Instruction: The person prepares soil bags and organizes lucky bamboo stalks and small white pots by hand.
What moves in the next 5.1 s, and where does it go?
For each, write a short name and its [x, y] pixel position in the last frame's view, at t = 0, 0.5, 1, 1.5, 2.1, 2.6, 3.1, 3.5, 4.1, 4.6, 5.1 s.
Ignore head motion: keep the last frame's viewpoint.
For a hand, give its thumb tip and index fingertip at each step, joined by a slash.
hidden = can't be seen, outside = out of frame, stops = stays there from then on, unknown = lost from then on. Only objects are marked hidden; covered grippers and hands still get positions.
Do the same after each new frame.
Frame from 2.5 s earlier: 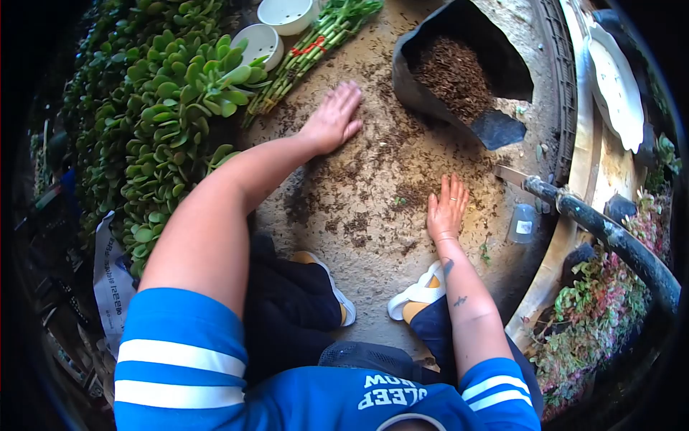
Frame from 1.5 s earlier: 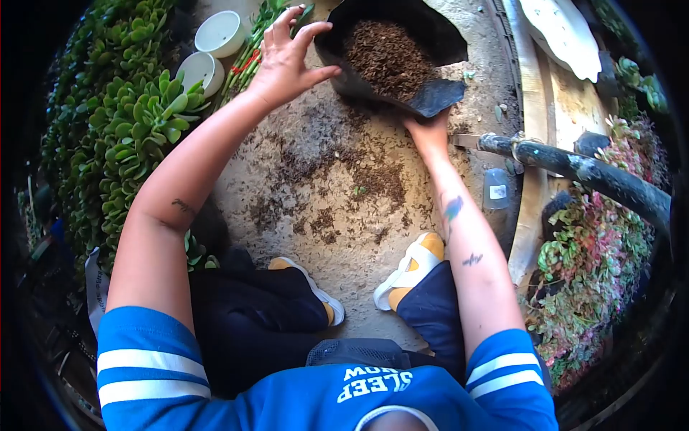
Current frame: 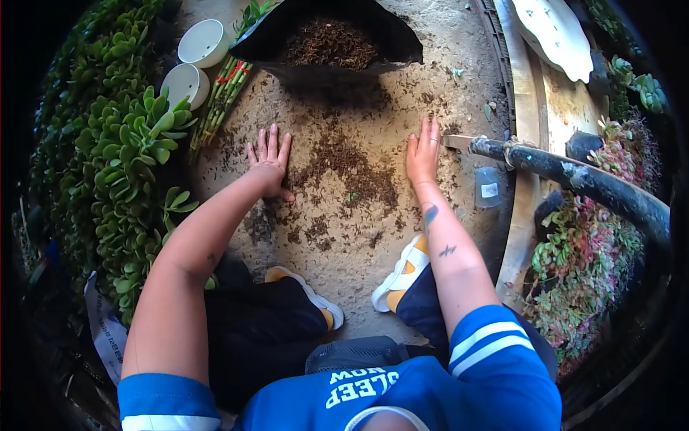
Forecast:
black plastic soil bag: [326, 43] [326, 43] [326, 43] [326, 43] [326, 43] [326, 43] [326, 43] [326, 43] [324, 42] [326, 65] [324, 61]
left hand: [291, 201]/[286, 133] [288, 200]/[285, 133] [279, 161]/[279, 123] [266, 150]/[266, 120] [319, 195]/[305, 149] [274, 203]/[269, 134] unknown
right hand: [411, 132]/[420, 118] [431, 173]/[451, 165] [309, 265]/[287, 256] [309, 208]/[295, 186] [322, 170]/[339, 139] [303, 165]/[299, 136] [341, 202]/[328, 200] [329, 79]/[321, 80] [391, 26]/[398, 18] [383, 44]/[390, 34] [376, 43]/[384, 20]

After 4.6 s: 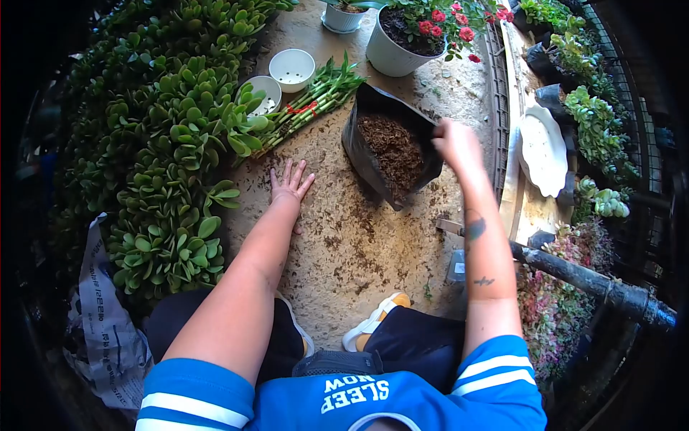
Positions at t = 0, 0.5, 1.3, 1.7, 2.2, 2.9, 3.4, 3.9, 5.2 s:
black plastic soil bag: [391, 145] [390, 142] [398, 134] [429, 135] [458, 155] stops
clear plastic cup: [458, 266] [458, 266] [458, 266] [458, 266] [458, 266] [463, 254] [471, 206] [474, 147] [485, 143]
right hand: [433, 146]/[438, 140] [427, 143]/[438, 128] [428, 143]/[432, 141] [459, 131]/[464, 129] [469, 156]/[479, 153] [444, 272]/[445, 251] [477, 152]/[480, 152] [483, 133]/[486, 122] [506, 134]/[482, 140]

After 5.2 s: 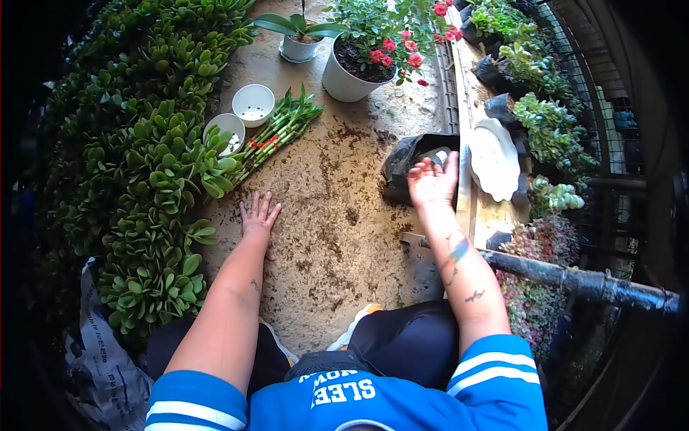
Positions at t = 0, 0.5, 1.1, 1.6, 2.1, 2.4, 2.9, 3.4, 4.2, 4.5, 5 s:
white scalloped dish: [494, 158] [421, 142] [414, 108] [411, 83] [417, 72] stops
red rose plant in white pot: [358, 68] [358, 68] [358, 68] [358, 68] [358, 60] [372, 46] [378, 30] stops
orchid in white pot: [300, 45] [300, 45] [300, 45] [300, 45] [300, 45] [300, 45] [300, 45] [313, 39] [322, 38] stops
small white pot: [253, 105] [253, 105] [253, 105] [253, 105] [253, 105] [253, 105] [253, 105] [253, 105] [269, 105] [304, 162] [281, 196]
right hand: [455, 152]/[433, 158] [433, 179]/[423, 178] [432, 114]/[426, 113] [408, 80]/[398, 82] [373, 74]/[366, 69] [384, 53]/[375, 52] [321, 46]/[318, 51] [324, 34]/[325, 32] [277, 113]/[279, 109] [324, 152]/[313, 156] [297, 189]/[292, 184]

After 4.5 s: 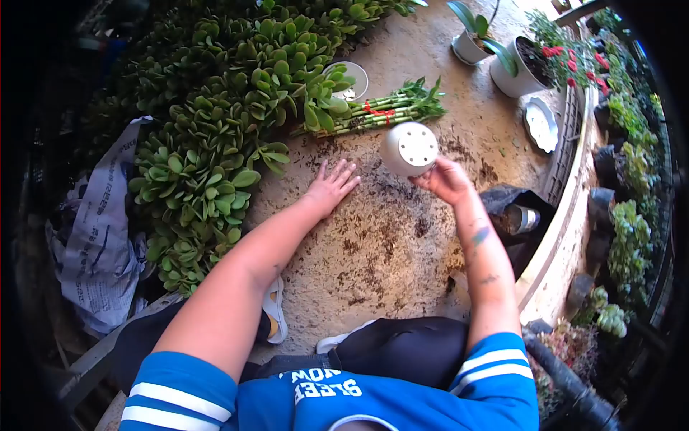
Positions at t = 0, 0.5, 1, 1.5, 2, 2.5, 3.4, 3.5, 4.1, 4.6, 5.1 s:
small white pot: [409, 149] [372, 168] [369, 186] stops
lucky bamboo bundle: [371, 109] [371, 109] [371, 109] [371, 109] [371, 109] [376, 119] [436, 181] [446, 187] [361, 167] [415, 205] [401, 198]
lucky bamboo bundle: [390, 116] [390, 116] [390, 116] [390, 116] [390, 116] [390, 123] [466, 164] [479, 174] [521, 174] [491, 182] [465, 194]
left hand: [329, 213]/[359, 180] [302, 175]/[317, 175] [306, 203]/[344, 201] [333, 197]/[382, 206] [330, 141]/[329, 122] [345, 155]/[334, 126] [420, 252]/[398, 211] [419, 261]/[399, 211] [380, 210]/[365, 182] [433, 260]/[433, 216] [412, 237]/[410, 205]
right hand: [435, 150]/[421, 148] [393, 168]/[390, 162] [316, 267]/[303, 244] [379, 216]/[388, 181] [417, 240]/[424, 202] [416, 252]/[419, 208] [445, 191]/[431, 177] [469, 191]/[445, 170] [509, 185]/[502, 180] [503, 203]/[474, 167] [463, 201]/[456, 169]

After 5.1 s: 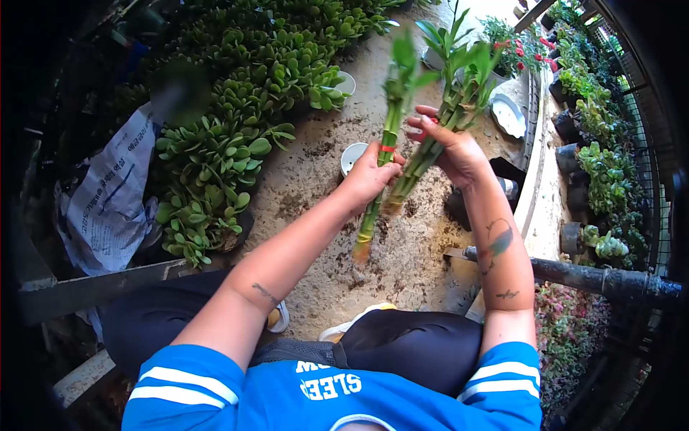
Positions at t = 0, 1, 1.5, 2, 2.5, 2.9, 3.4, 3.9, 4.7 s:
small white pot: [344, 84] [344, 84] [345, 85] [384, 117] [383, 117] [384, 155] [395, 175] [384, 193] [426, 213]
lucky bamboo bundle: [388, 148] [430, 150] [460, 122] [465, 117] [451, 143] [434, 185] [429, 217] [452, 221] [493, 330]
lucky bamboo bundle: [437, 138] [452, 144] [482, 130] [489, 127] [467, 144] [450, 185] [445, 216] [466, 226] [505, 347]
left hand: [400, 164]/[395, 145] [418, 148]/[421, 149] [359, 98]/[354, 89] [366, 110]/[373, 115] [364, 114]/[367, 117] [367, 147]/[368, 150] [385, 158]/[386, 162] [388, 176]/[386, 181] [439, 177]/[447, 178]
right hand: [430, 117]/[423, 109] [440, 124]/[440, 122] [475, 102]/[480, 99] [481, 99]/[488, 96] [456, 121]/[458, 118] [434, 159]/[436, 159] [431, 191]/[432, 185] [459, 197]/[455, 194] [501, 328]/[508, 319]

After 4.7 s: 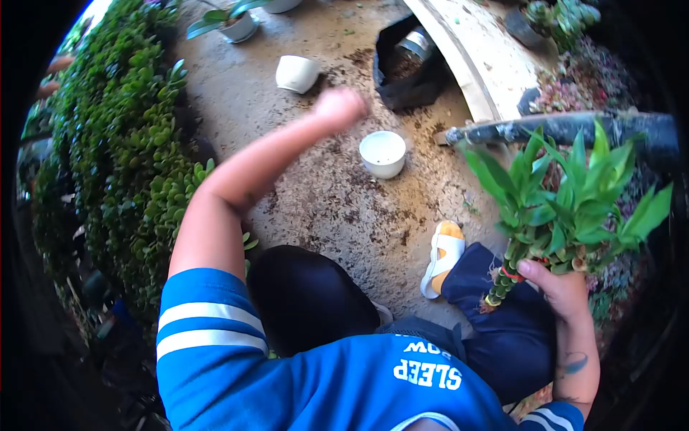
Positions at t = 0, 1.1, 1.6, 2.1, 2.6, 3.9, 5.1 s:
black plastic soil bag: [410, 65] [410, 65] [410, 65] [410, 65] [401, 76] [390, 75] outside
small white pot: [382, 154] [414, 147] [385, 158] [387, 154] [387, 154] [387, 154] hidden
lucky bamboo bundle: [512, 274] [432, 244] [422, 218] [341, 191] [258, 156] [226, 177] hidden
lucky bamboo bundle: [541, 262] [452, 233] [438, 201] [361, 174] [263, 125] [222, 145] hidden
left hand: [356, 117]/[363, 107] [417, 151]/[427, 129] [366, 170]/[371, 162] [348, 214]/[352, 195] [293, 164]/[289, 150] [257, 179]/[254, 174] unknown
right hand: [522, 260]/[529, 226] [427, 230]/[431, 220] [418, 204]/[421, 195] [344, 169]/[338, 158] [371, 57]/[420, 34] [395, 62]/[400, 62] outside

